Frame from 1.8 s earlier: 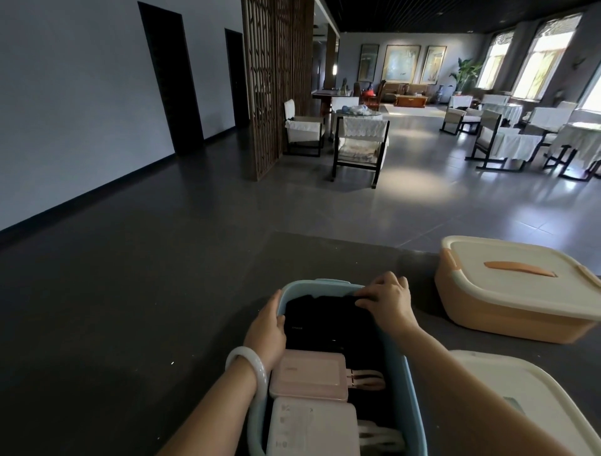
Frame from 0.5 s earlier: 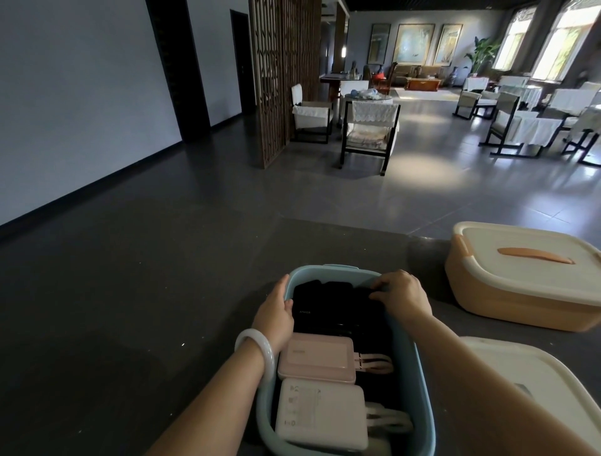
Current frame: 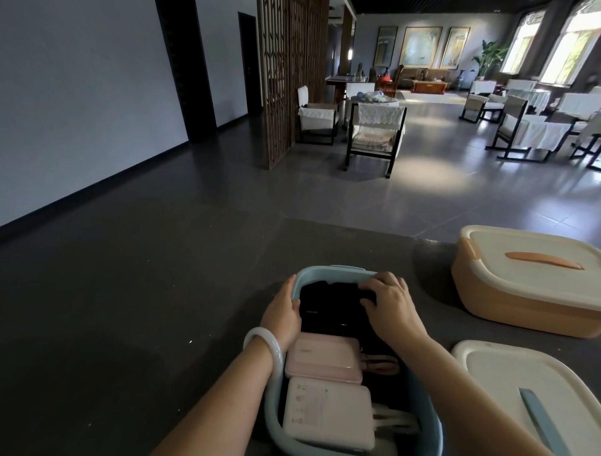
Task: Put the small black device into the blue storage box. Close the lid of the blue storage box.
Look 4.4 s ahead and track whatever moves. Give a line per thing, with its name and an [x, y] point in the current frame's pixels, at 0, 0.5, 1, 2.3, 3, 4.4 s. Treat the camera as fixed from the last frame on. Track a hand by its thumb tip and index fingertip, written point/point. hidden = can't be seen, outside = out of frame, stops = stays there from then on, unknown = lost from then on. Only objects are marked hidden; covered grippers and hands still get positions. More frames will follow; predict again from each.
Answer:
cream lid with blue handle: [537, 414] [537, 414] [537, 414] outside [563, 388] [360, 404]
left hand: [297, 297]/[296, 271] [307, 322]/[298, 288] [403, 354]/[394, 319] [538, 418]/[488, 366] [379, 338]/[369, 325] [286, 349]/[284, 327]
right hand: [364, 299]/[360, 282] [365, 327]/[374, 296] [447, 374]/[448, 342] outside [509, 332]/[497, 324] [417, 369]/[409, 364]

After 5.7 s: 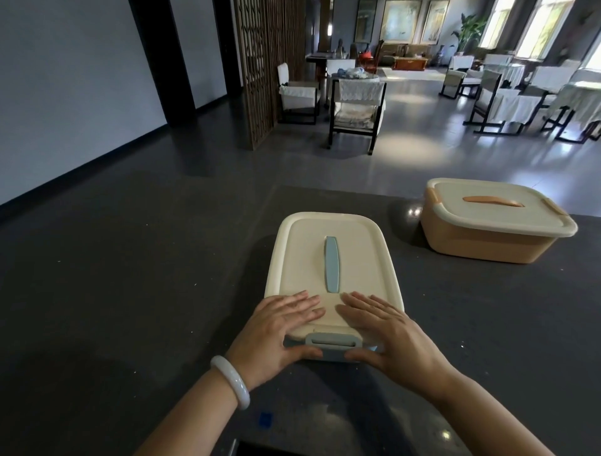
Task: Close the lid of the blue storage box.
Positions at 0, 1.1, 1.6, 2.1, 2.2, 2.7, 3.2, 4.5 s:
blue storage box: [333, 350] [334, 353] [342, 371] [321, 372] [322, 377] [294, 371] [295, 373] [317, 380]
cream lid with blue handle: [332, 273] [333, 275] [333, 282] [333, 298] [334, 304] [338, 306] [339, 307] [332, 307]
left hand: [325, 348]/[327, 304] [288, 285]/[289, 259] [287, 251]/[264, 223] [282, 286]/[249, 262] [286, 293]/[248, 271] [251, 277]/[264, 293] [260, 283]/[251, 263] [259, 256]/[266, 276]
right hand: [345, 352]/[335, 301] [340, 295]/[350, 261] [335, 291]/[346, 257] [354, 300]/[339, 265] [346, 292]/[333, 263] [277, 286]/[285, 253] [276, 287]/[284, 253] [389, 297]/[427, 307]

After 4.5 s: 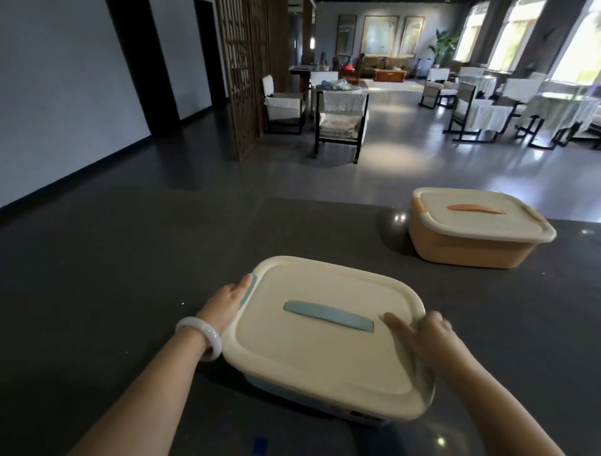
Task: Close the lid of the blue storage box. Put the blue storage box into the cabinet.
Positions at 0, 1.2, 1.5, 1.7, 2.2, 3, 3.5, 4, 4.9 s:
blue storage box: [315, 401] outside outside outside hidden hidden hidden hidden hidden
cream lid with blue handle: [328, 324] outside outside outside hidden hidden hidden hidden hidden
left hand: [252, 273]/[259, 293] outside outside outside unknown
right hand: [385, 312]/[422, 320] outside unknown

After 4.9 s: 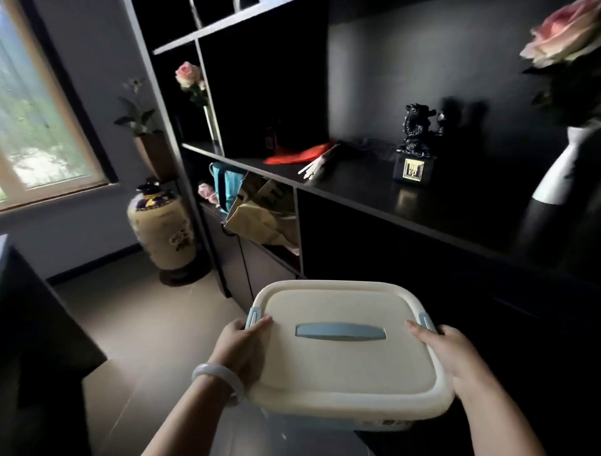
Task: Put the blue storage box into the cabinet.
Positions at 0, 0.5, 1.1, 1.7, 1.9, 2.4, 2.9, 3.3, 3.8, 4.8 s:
blue storage box: [340, 421] [341, 321] [337, 297] [350, 296] [349, 295] [351, 294] [342, 287] [344, 288] [344, 288] [341, 284]
cream lid with blue handle: [341, 339] [356, 277] [360, 267] [372, 269] [371, 267] [368, 262] [359, 256] stops
left hand: [271, 315]/[267, 333] [314, 247]/[306, 260] [331, 234]/[323, 242] [333, 245]/[328, 228] [331, 241]/[323, 250] [335, 257]/[334, 267] [330, 244]/[325, 258] [328, 245]/[326, 259] [331, 252]/[325, 260] [326, 250]/[320, 266]
right hand: [403, 323]/[414, 334] [408, 275]/[421, 294] [402, 276]/[429, 297] [417, 272]/[441, 290] [417, 273]/[441, 291] [409, 269]/[430, 288] [398, 265]/[426, 283] [398, 263]/[425, 282] [397, 264]/[427, 281] [394, 269]/[415, 284]

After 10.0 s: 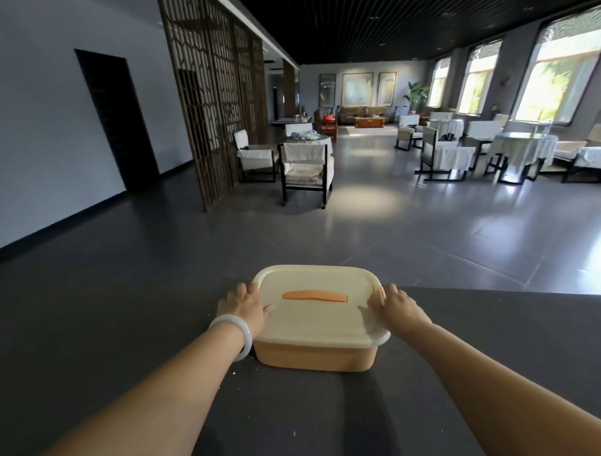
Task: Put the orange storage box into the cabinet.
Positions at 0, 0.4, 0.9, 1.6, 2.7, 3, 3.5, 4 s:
orange storage box with cream lid: [316, 315] [315, 313] [317, 330] [355, 445] hidden hidden hidden hidden
left hand: [271, 302]/[252, 287] [263, 274]/[252, 285] [259, 295]/[249, 305] [275, 385]/[263, 396] unknown
right hand: [370, 294]/[384, 297] [372, 286]/[383, 300] [377, 306]/[389, 322] [459, 438]/outside unknown

